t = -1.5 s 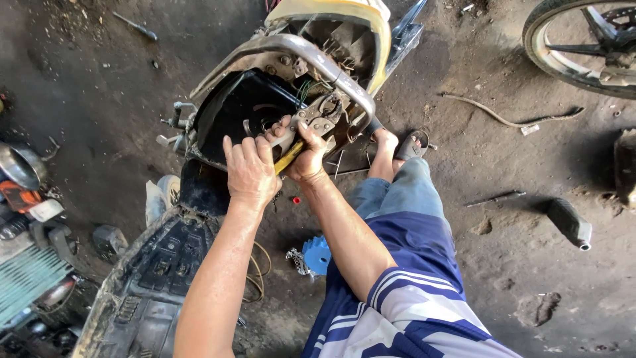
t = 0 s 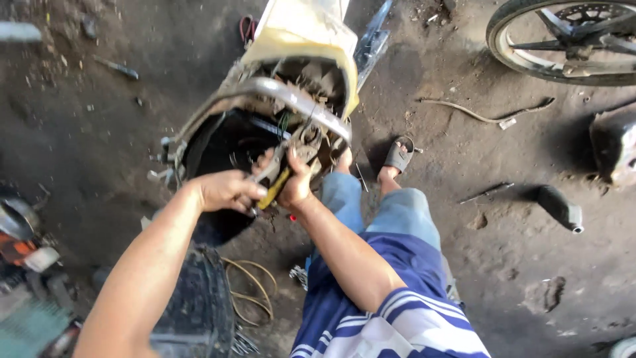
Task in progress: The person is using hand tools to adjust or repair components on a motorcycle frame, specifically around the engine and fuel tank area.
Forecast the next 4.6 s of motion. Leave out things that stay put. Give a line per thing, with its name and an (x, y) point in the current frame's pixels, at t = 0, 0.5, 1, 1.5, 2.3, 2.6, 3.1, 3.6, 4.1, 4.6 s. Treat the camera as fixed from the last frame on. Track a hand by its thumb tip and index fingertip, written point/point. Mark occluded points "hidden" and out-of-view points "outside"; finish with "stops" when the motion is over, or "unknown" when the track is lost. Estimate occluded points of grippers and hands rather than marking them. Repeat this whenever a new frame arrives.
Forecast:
locking pliers with yellow handle: (289, 159) (291, 159) (295, 154) (295, 153) (294, 152) (284, 145) (291, 150) stops
left hand: (269, 194)/(268, 197) (275, 211)/(266, 205) (288, 205)/(276, 197) (280, 202)/(271, 191) (278, 197)/(270, 189) (253, 176)/(246, 170) (279, 195)/(273, 192) (280, 199)/(277, 199) (276, 201)/(271, 198) (279, 189)/(263, 182)
right hand: (292, 149)/(268, 153) (292, 149)/(269, 155) (286, 149)/(272, 154) (279, 148)/(280, 151) (277, 145)/(278, 152) (272, 133)/(269, 140) (275, 143)/(273, 152) (276, 146)/(280, 157) stops

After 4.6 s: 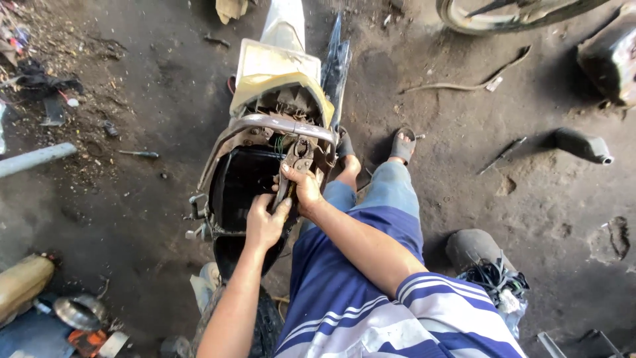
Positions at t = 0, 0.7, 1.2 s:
left hand: (291, 202)/(277, 201) (286, 192)/(281, 194) (304, 210)/(275, 204)
right hand: (279, 165)/(283, 174) (272, 173)/(282, 171) (283, 178)/(292, 172)

